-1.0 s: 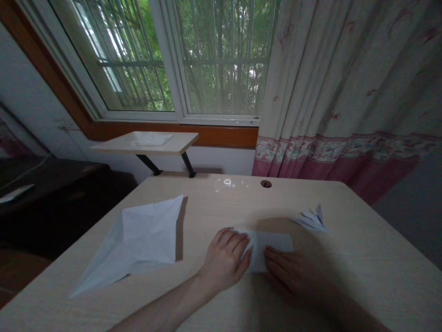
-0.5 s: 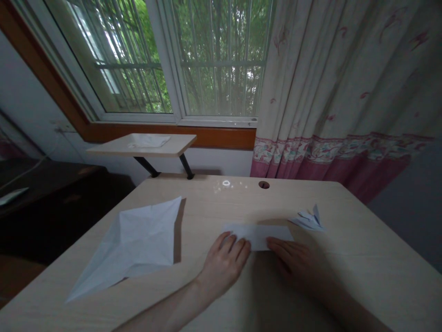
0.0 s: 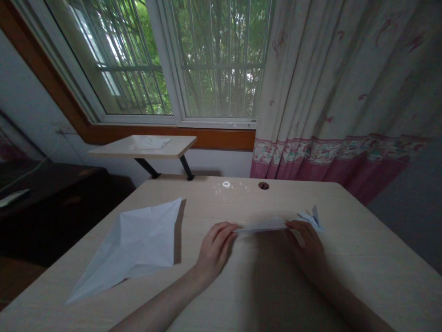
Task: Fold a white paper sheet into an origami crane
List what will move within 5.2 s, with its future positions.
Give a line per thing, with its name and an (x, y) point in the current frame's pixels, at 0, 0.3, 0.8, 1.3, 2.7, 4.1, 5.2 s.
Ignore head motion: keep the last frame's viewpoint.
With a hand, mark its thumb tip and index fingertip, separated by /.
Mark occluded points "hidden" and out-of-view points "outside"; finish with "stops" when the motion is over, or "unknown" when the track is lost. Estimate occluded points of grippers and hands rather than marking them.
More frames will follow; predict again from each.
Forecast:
white origami paper: (259, 226) (257, 237) (256, 237) (256, 239) (255, 236) (256, 239) (258, 244)
left hand: (232, 236)/(237, 228) (225, 234)/(232, 224) (232, 239)/(242, 230) (232, 240)/(234, 229) (227, 240)/(240, 227) (233, 240)/(232, 218) (239, 241)/(236, 231)
right hand: (289, 232)/(285, 225) (289, 240)/(287, 234) (288, 241)/(278, 231) (291, 246)/(277, 239) (288, 250)/(276, 231) (281, 245)/(277, 222) (274, 244)/(268, 240)

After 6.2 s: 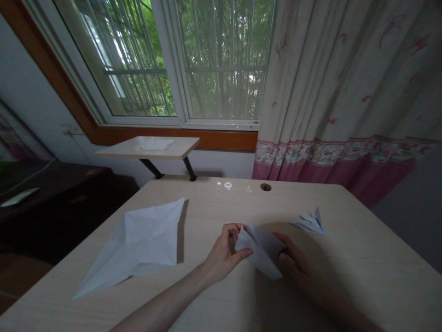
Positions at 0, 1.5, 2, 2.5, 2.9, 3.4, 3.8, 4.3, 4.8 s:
white origami paper: (262, 249) (265, 257) (259, 251) (258, 252) (259, 250) (261, 260) (260, 259) (259, 256) (257, 256)
left hand: (251, 250)/(240, 234) (241, 240)/(238, 253) (238, 243)/(237, 251) (240, 253)/(258, 240) (248, 259)/(255, 247) (255, 276)/(252, 274) (258, 288)/(259, 255) (257, 279)/(259, 257) (256, 280)/(255, 242)

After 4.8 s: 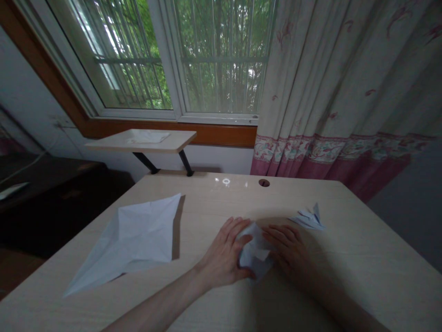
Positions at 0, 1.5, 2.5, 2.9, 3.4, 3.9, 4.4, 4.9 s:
left hand: (254, 276)/(253, 238) (253, 278)/(252, 233) (252, 267)/(249, 243) (254, 268)/(249, 248) (252, 273)/(254, 240) (252, 266)/(254, 233) (239, 234)/(243, 225) (244, 239)/(247, 240)
right hand: (273, 248)/(261, 236) (276, 243)/(269, 242) (280, 246)/(273, 242) (277, 247)/(268, 240) (274, 245)/(270, 240) (271, 245)/(265, 236) stops

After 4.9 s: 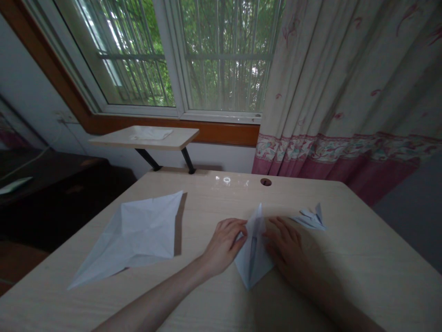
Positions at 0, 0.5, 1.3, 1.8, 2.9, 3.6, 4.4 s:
white origami paper: (253, 249) (253, 251) (254, 265) (252, 268) (254, 260) (254, 250) (254, 250)
left hand: (245, 237)/(248, 238) (246, 240)/(247, 240) (245, 243)/(247, 226) (242, 246)/(251, 244) (246, 254)/(255, 252) (251, 251)/(256, 237) (247, 243)/(251, 234)
right hand: (272, 243)/(264, 234) (271, 244)/(263, 237) (274, 248)/(263, 244) (272, 250)/(260, 250) (273, 258)/(256, 250) (266, 254)/(255, 238) (270, 251)/(259, 246)

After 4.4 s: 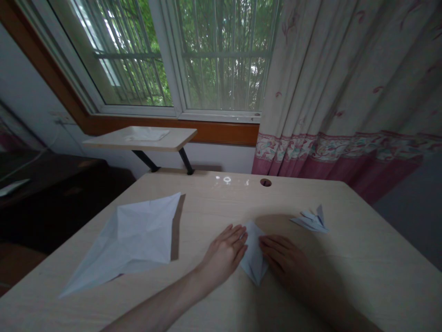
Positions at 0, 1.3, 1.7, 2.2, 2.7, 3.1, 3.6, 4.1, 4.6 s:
white origami paper: (253, 254) (251, 249) (253, 252) (254, 251) (254, 251) (252, 252) (254, 257) (254, 269) (254, 266)
left hand: (246, 247)/(251, 237) (245, 242)/(248, 244) (246, 244)/(248, 243) (253, 274)/(249, 238) (254, 269)/(251, 240) (238, 254)/(249, 239) (243, 252)/(253, 243) (244, 245)/(246, 247) (240, 246)/(247, 239)
right hand: (270, 254)/(258, 249) (263, 276)/(262, 289) (272, 252)/(260, 238) (273, 253)/(258, 239) (272, 253)/(259, 239) (269, 254)/(259, 239) (271, 254)/(259, 243) (269, 248)/(262, 248) (270, 249)/(264, 238)

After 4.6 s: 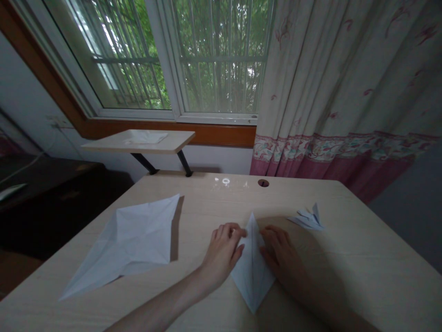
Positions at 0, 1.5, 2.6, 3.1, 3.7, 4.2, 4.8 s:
white origami paper: (252, 265) (254, 266) (247, 243) (249, 242) (248, 243) (248, 248) (249, 256)
left hand: (238, 245)/(245, 238) (256, 287)/(246, 249) (236, 247)/(251, 249) (246, 255)/(249, 253) (247, 248)/(247, 254) (248, 252)/(248, 256) (249, 258)/(248, 260)
right hand: (268, 248)/(262, 237) (272, 253)/(252, 238) (276, 254)/(261, 243) (272, 256)/(257, 245) (269, 256)/(258, 248) (266, 254)/(258, 257) (264, 256)/(261, 260)

